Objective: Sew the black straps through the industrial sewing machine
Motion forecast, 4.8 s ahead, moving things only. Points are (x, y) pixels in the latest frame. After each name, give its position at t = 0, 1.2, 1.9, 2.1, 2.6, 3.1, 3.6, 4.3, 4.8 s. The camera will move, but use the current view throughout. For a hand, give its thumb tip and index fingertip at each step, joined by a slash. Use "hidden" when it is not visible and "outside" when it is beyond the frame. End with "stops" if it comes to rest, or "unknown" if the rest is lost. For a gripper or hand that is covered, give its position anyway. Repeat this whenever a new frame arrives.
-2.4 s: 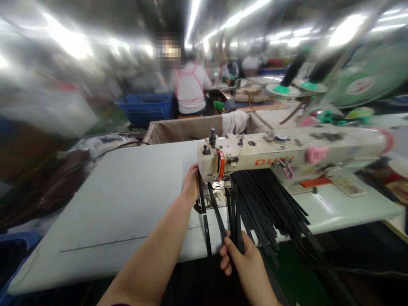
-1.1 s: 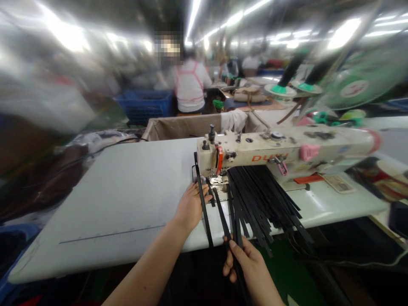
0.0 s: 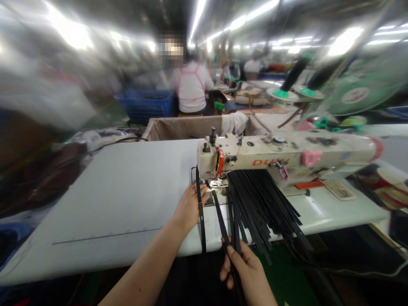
black strap: (221, 219) (213, 210) (214, 215) (213, 217) (210, 202) hidden hidden hidden hidden
black strap: hidden hidden hidden hidden hidden hidden (227, 221) (216, 218) (214, 215)
small bunch of black straps: (235, 234) (229, 224) (231, 230) (230, 232) (234, 239) (235, 236) (236, 233) (231, 232) (228, 228)
left hand: (205, 194)/(209, 189) (204, 172)/(207, 170) (206, 194)/(210, 192) (207, 197)/(210, 192) (207, 196)/(211, 192) (208, 196)/(211, 193) (208, 196)/(210, 190) (200, 176)/(205, 173) unknown
right hand: (226, 241)/(222, 241) (217, 227)/(220, 228) (219, 233)/(221, 230) (220, 238)/(221, 234) (227, 243)/(225, 247) (228, 243)/(230, 249) (231, 242)/(229, 247) (223, 243)/(224, 234) (219, 235)/(223, 229)

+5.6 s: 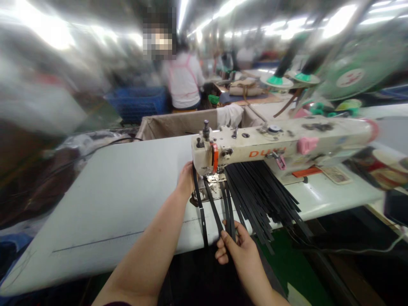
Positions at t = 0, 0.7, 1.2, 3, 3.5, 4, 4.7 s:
black strap: (214, 207) (213, 208) (210, 196) hidden hidden hidden hidden
black strap: hidden hidden (223, 216) (215, 209) (214, 205) (214, 206) (211, 200)
right hand: (220, 227)/(225, 225) (232, 238)/(225, 242) (236, 237)/(228, 243) (220, 228)/(223, 222) (220, 226)/(223, 223) (221, 229)/(223, 225) (234, 234)/(229, 234)

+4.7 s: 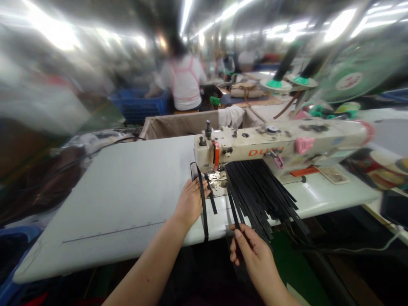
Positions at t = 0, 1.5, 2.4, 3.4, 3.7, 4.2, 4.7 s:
small bunch of black straps: (235, 217) (224, 215) (213, 203) (213, 201) (214, 202) (213, 204) (210, 190)
right hand: (234, 229)/(229, 229) (229, 232)/(226, 223) (220, 219)/(216, 207) (220, 217)/(216, 205) (220, 219)/(217, 208) (264, 243)/(261, 229) (243, 213)/(243, 197)

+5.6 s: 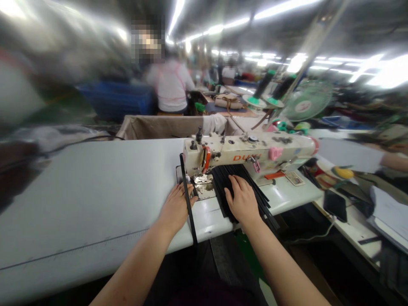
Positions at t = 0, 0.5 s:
right hand: (228, 188)/(229, 176) (237, 185)/(232, 178)

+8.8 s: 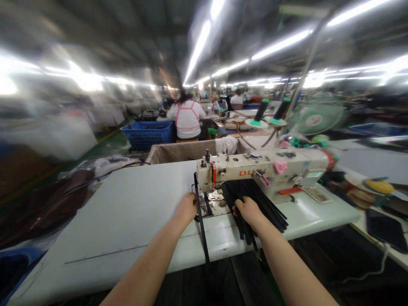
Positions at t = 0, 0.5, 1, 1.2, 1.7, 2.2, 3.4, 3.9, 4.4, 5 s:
thick bunch of black straps: (245, 223) (246, 235) (246, 237) (245, 236) (243, 236) (240, 234) (228, 233) (227, 231) (228, 232) (230, 231)
black strap: hidden hidden hidden hidden hidden (228, 225) (214, 221) (213, 221) (213, 220) (215, 226)
left hand: (195, 203)/(200, 201) (202, 210)/(209, 203) (202, 212)/(210, 207) (200, 211)/(209, 206) (201, 209)/(209, 202) (202, 209)/(209, 202) unknown
right hand: (232, 197)/(232, 200) (241, 231)/(239, 231) (238, 237)/(235, 239) (237, 240)/(234, 240) (233, 243)/(236, 247) (232, 241)/(234, 245) (217, 236)/(221, 237) (216, 235)/(221, 237) (216, 234)/(221, 235) (224, 233)/(224, 244)

